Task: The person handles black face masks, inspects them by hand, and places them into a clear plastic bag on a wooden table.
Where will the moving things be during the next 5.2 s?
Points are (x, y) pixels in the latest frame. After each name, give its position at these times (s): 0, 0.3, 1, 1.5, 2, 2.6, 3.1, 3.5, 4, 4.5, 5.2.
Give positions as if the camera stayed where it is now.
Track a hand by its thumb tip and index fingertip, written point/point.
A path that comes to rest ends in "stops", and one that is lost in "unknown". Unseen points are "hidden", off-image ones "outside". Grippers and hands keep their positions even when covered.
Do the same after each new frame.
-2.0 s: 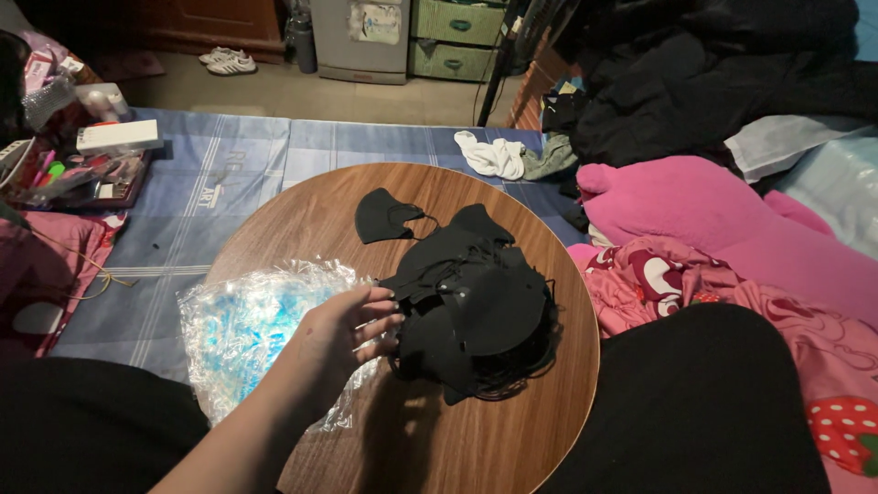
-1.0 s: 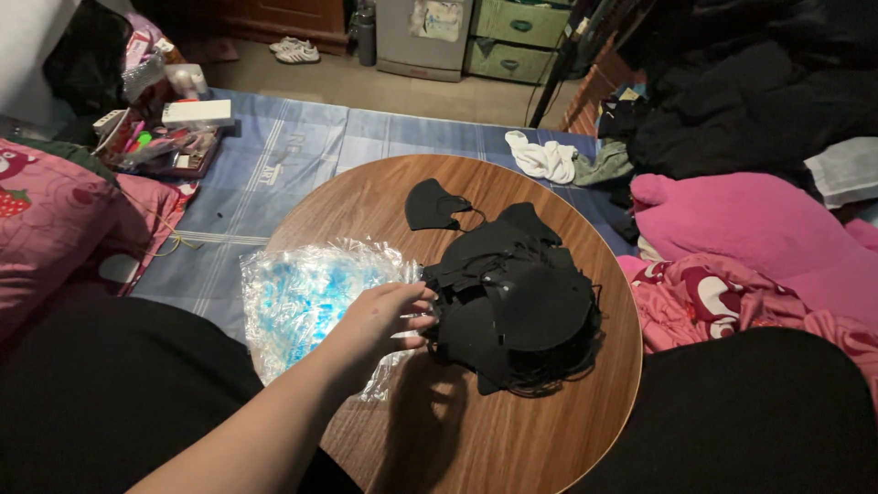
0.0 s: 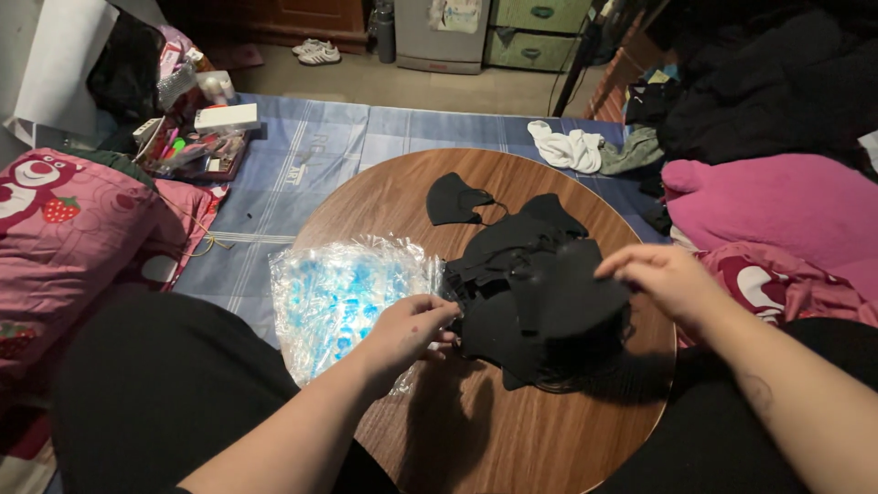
black face mask stack: (582, 291) (652, 253) (512, 350) (453, 292) (462, 299) (468, 314) (504, 345) (505, 342) (472, 296) (466, 301) (463, 309)
black face mask: hidden (566, 280) (566, 280) (560, 289) (569, 292) (534, 339) hidden hidden hidden hidden hidden
black face mask: hidden hidden hidden hidden hidden hidden hidden hidden hidden (584, 303) (496, 288)
left hand: (452, 309)/(458, 319) (451, 307)/(458, 316) (516, 326)/(516, 355) (449, 271)/(462, 293) (453, 275)/(469, 295) (471, 300)/(491, 319) (500, 313)/(521, 339) (501, 324)/(513, 349) (454, 265)/(472, 299) (453, 277)/(462, 301) (458, 273)/(475, 305)
right hand: (626, 274)/(603, 279) (624, 244)/(627, 209) (513, 305)/(510, 306) (593, 281)/(621, 269) (607, 269)/(601, 250) (544, 304)/(544, 277) (515, 313)/(516, 282) (513, 311)/(519, 291) (544, 295)/(548, 288) (592, 287)/(627, 280) (538, 311)/(511, 280)

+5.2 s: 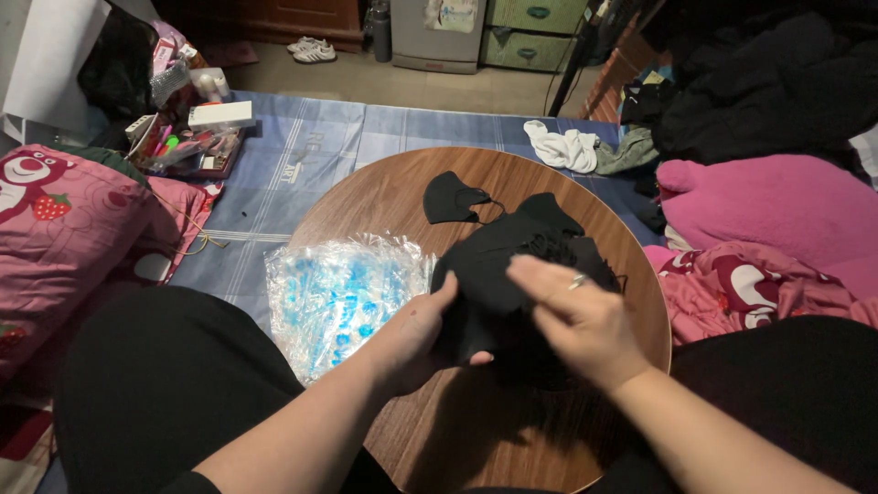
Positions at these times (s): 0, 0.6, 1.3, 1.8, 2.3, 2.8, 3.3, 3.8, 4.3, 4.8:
black face mask stack: (461, 302) (463, 292) (484, 319) (490, 340) (484, 327) (483, 329) (487, 331) (476, 315) (464, 286) (481, 311)
black face mask: hidden hidden hidden hidden (577, 292) (580, 280) (592, 285) (626, 221) (485, 291) hidden
left hand: (455, 266)/(472, 300) (470, 271)/(474, 291) (495, 306)/(492, 326) (500, 323)/(491, 353) (481, 297)/(480, 336) (483, 303)/(480, 341) (483, 308)/(483, 346) (468, 295)/(497, 325) (457, 276)/(473, 310) (486, 301)/(491, 314)
right hand: (535, 304)/(508, 273) (507, 324)/(479, 308) (502, 310)/(504, 268) (499, 320)/(492, 275) (589, 286)/(611, 261) (580, 274)/(611, 246) (582, 266)/(597, 252) (637, 222)/(648, 221) (478, 336)/(458, 339) (504, 301)/(502, 270)

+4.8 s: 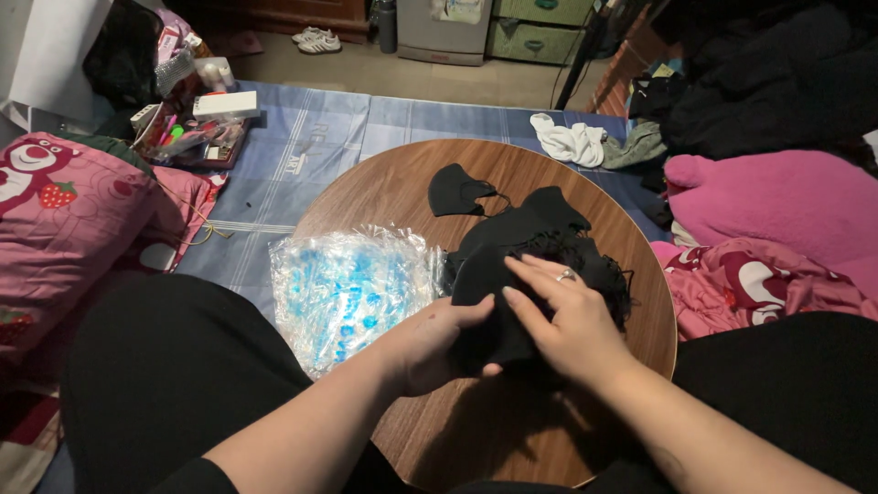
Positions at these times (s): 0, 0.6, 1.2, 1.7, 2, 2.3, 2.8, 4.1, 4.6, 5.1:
black face mask stack: (488, 305) (492, 339) (482, 293) (479, 306) (480, 308) (484, 310) (464, 296) (495, 321) (504, 352) (490, 309)
black face mask: hidden hidden hidden (585, 278) (602, 274) (584, 273) (487, 287) hidden hidden hidden
left hand: (494, 295)/(498, 309) (502, 305)/(497, 341) (464, 264)/(477, 296) (471, 277)/(476, 309) (478, 274)/(481, 306) (477, 276)/(479, 304) (455, 250)/(479, 288) (509, 309)/(506, 332) (505, 325)/(513, 361) (482, 273)/(491, 312)
right hand: (512, 295)/(510, 264) (498, 298)/(494, 267) (550, 293)/(552, 287) (592, 271)/(619, 256) (614, 256)/(627, 254) (578, 241)/(579, 248) (500, 323)/(480, 325) (515, 292)/(512, 250) (511, 308)/(507, 289) (525, 307)/(532, 283)

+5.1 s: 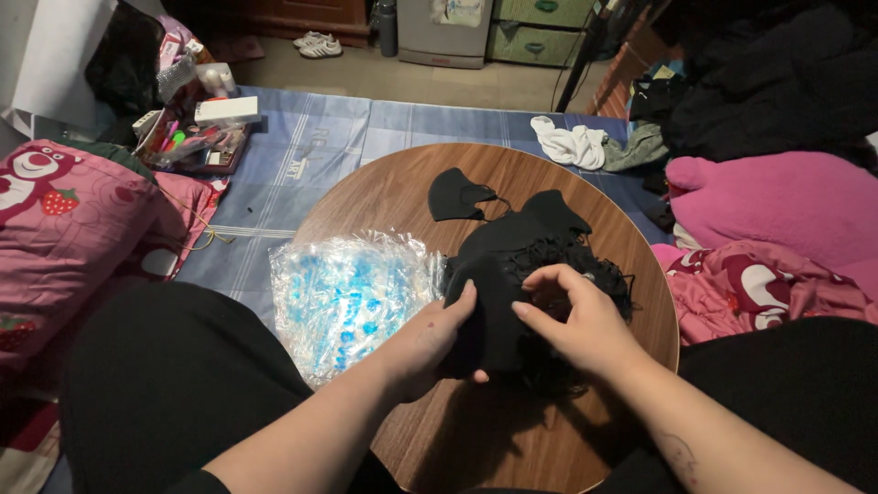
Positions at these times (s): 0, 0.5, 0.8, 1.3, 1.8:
black face mask stack: (488, 313) (491, 324) (493, 323) (486, 320) (501, 335)
left hand: (480, 277)/(489, 316) (483, 282)/(487, 320) (493, 284)/(497, 323) (504, 311)/(493, 333) (480, 343)/(485, 315)
right hand: (523, 311)/(530, 287) (513, 322)/(536, 316) (517, 312)/(536, 309) (510, 323)/(507, 282) (498, 313)/(498, 267)

